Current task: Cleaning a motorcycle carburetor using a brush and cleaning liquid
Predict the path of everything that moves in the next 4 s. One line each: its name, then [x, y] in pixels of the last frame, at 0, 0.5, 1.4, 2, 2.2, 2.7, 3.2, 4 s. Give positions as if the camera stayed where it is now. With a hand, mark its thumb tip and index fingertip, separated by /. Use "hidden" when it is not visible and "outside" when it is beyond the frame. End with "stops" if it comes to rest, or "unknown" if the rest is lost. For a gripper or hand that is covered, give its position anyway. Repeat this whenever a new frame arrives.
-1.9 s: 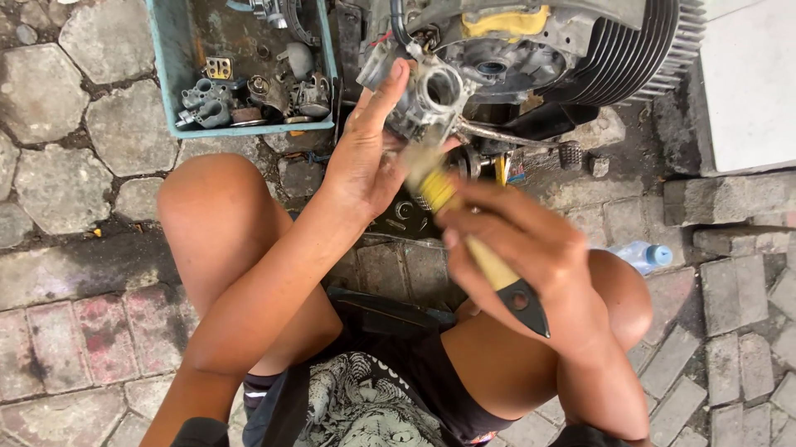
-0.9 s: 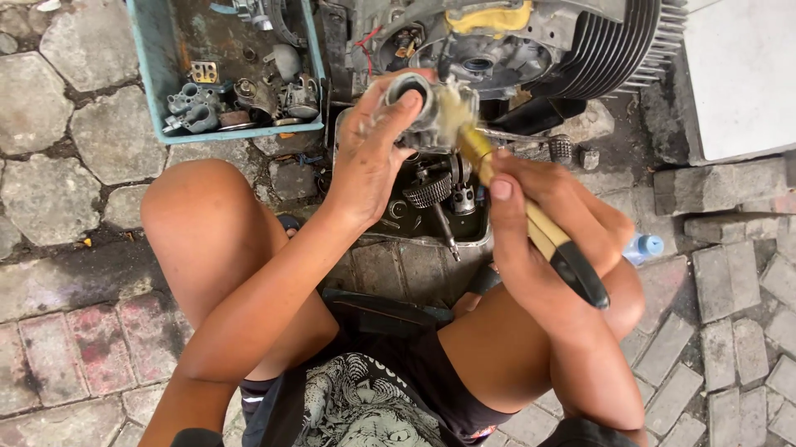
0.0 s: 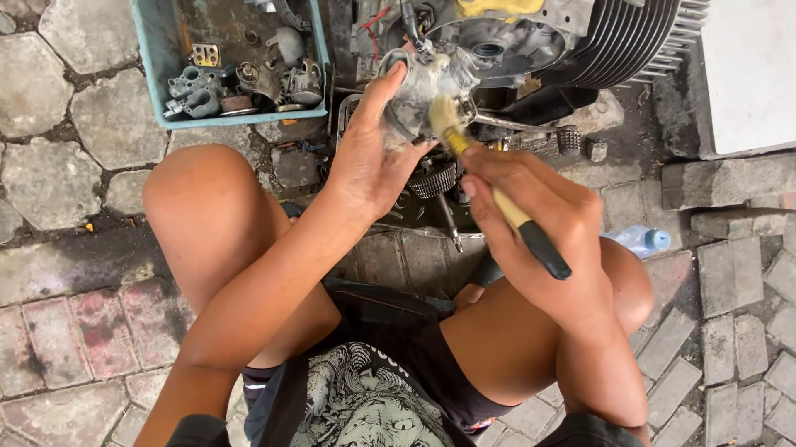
wooden-handled paintbrush: [498, 189] [455, 204] [476, 173] [512, 209] [489, 208] [588, 218] [548, 225] [578, 269]
silver carburetor body: [425, 89] [418, 90] [394, 71] [400, 73] [396, 64] [418, 83] [429, 110] [389, 192]
left hand: [399, 77]/[414, 73] [400, 75]/[406, 69] [354, 52]/[375, 55] [360, 75]/[405, 32] [365, 117]/[420, 28] [343, 72]/[405, 59] [418, 121]/[440, 87] [342, 172]/[448, 114]
right hand: [467, 187]/[465, 179] [444, 214]/[430, 194] [459, 176]/[456, 159] [497, 226]/[498, 216] [474, 206]/[470, 186] [576, 201]/[573, 205] [516, 211]/[516, 200] [548, 271]/[532, 253]

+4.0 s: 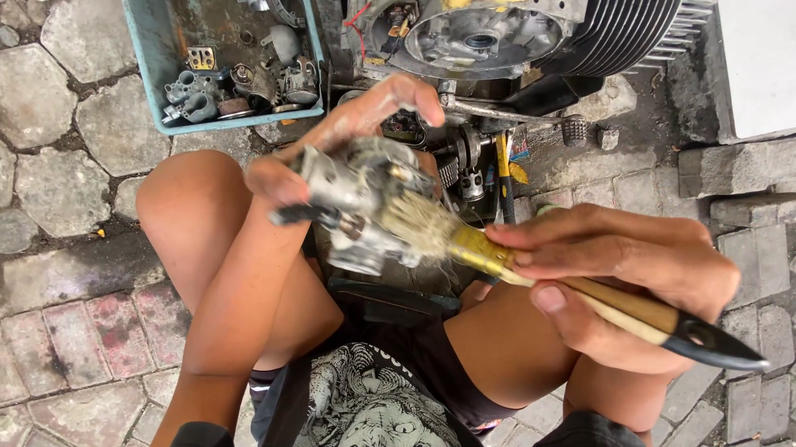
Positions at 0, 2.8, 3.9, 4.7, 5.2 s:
wooden-handled paintbrush: [566, 283] hidden [659, 257] [552, 196] [522, 218]
silver carburetor body: [363, 205] [331, 110] [396, 178] [394, 144] [396, 151]
green intake ring: hidden hidden [459, 143] [453, 92] [443, 87]
left hand: [307, 189]/[426, 118] [376, 173]/[314, 27] [370, 231]/[447, 137] [387, 184]/[432, 66] [382, 197]/[431, 127]

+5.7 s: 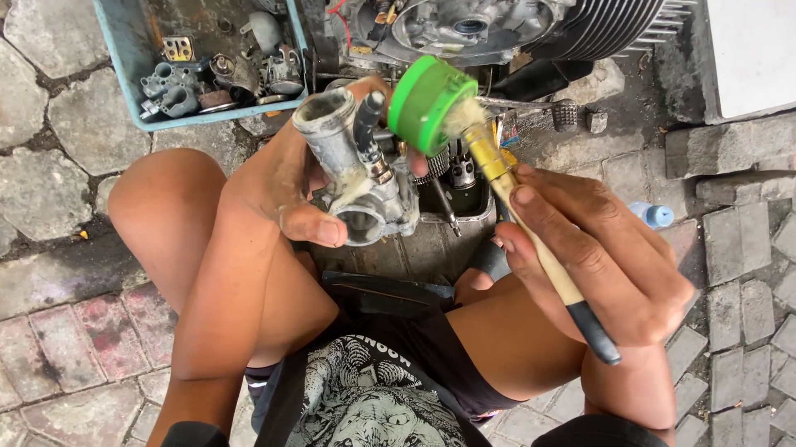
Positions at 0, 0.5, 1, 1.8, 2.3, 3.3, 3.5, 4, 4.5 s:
wooden-handled paintbrush: [529, 223] [549, 208] [559, 204] [565, 243] [569, 259] [621, 261] [618, 276] [527, 222] [532, 202]
silver carburetor body: [357, 170] [327, 167] [400, 188] [417, 209] [438, 214] [441, 207] [438, 203] stops
green intake ring: [430, 104] [426, 103] [445, 117] [452, 140] [479, 162] [482, 156] [481, 152] [479, 156] [488, 152]
left hand: [337, 233]/[405, 119] [290, 213]/[388, 125] [381, 243]/[440, 68] [399, 263]/[458, 100] [424, 265]/[486, 126] [426, 253]/[485, 120] [422, 251]/[484, 118] [423, 246]/[491, 117] [425, 241]/[484, 102]
right hand: [505, 229]/[518, 197] [555, 210]/[541, 179] [560, 187]/[544, 188] [539, 229]/[542, 218] [529, 237]/[529, 241] [582, 249]/[579, 254] [588, 244]/[586, 252] [521, 190]/[515, 138] [487, 180]/[511, 128]

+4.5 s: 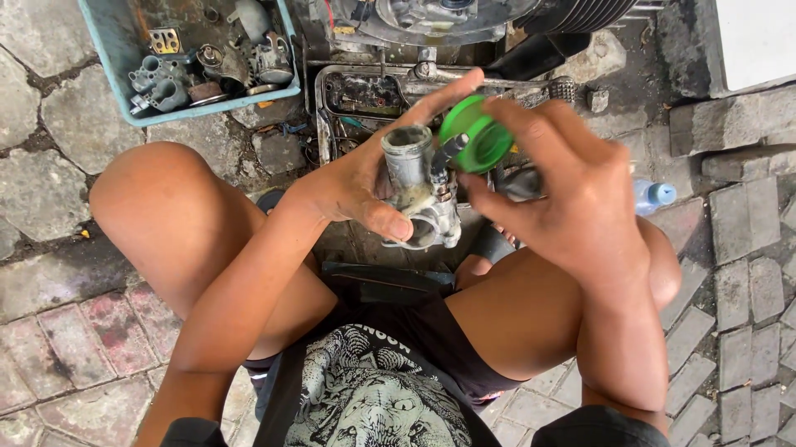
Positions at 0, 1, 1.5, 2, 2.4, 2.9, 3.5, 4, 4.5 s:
wooden-handled paintbrush: [522, 184] [529, 143] [552, 152] [531, 153] [666, 176] [532, 248] [493, 250] [544, 199] [550, 183]
silver carburetor body: [419, 186] [405, 132] [419, 150] [417, 153] [385, 138] [348, 129] [348, 115] [351, 127] [342, 122]
green intake ring: [476, 133] [486, 129] [507, 146] [485, 152] [461, 128] [413, 112] [411, 131] [402, 165] [359, 120]
left hand: [410, 227]/[470, 80] [440, 148]/[421, 90] [456, 169]/[447, 100] [446, 168]/[446, 105] [433, 161]/[396, 83] [389, 133]/[355, 76] [384, 124]/[362, 105] [384, 154]/[357, 125] [318, 95]/[394, 109]
right hand: [476, 163]/[498, 107] [502, 128]/[497, 102] [519, 141]/[500, 112] [503, 140]/[485, 120] [592, 122]/[581, 105] [520, 248]/[508, 230] [486, 247]/[476, 236] [540, 205]/[523, 203] [577, 177]/[552, 171]

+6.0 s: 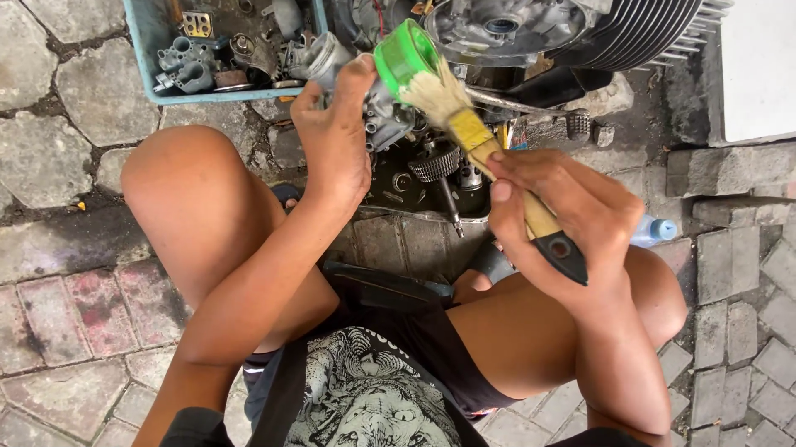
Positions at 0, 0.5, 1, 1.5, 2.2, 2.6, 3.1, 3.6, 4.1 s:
wooden-handled paintbrush: [498, 171] [483, 177] [541, 179] [585, 217] [589, 225] [558, 253] [585, 253] [545, 229] [519, 215]
silver carburetor body: [358, 89] [364, 92] [391, 113] [384, 125] [378, 118] [381, 130] [374, 128] [395, 129] [376, 102]
green intake ring: [407, 60] [415, 64] [442, 129] [442, 151] [434, 151] [433, 166] [416, 173] [377, 133] [406, 85]
left hand: [365, 70]/[370, 76] [372, 69]/[384, 78] [428, 116]/[394, 102] [427, 137]/[405, 118] [398, 118]/[406, 103] [408, 133]/[403, 109] [398, 132]/[404, 107] [360, 108]/[425, 120] [345, 90]/[385, 73]
right hand: [500, 184]/[492, 177] [487, 201]/[479, 176] [540, 189]/[531, 195] [586, 198]/[574, 201] [590, 223]/[578, 224] [556, 244]/[544, 248] [608, 248]/[596, 253] [551, 240]/[550, 231] [538, 223]/[527, 207]

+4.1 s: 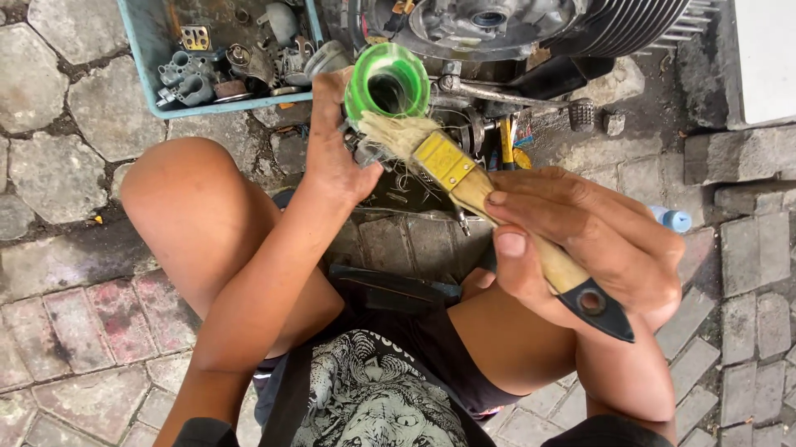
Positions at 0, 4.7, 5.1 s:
wooden-handled paintbrush: [498, 217] [321, 16] [482, 16]
silver carburetor body: [358, 106] outside outside
green intake ring: [388, 87] [162, 3] [162, 3]
left hand: [325, 96]/[367, 76] outside outside
right hand: [515, 226]/[507, 209] outside outside

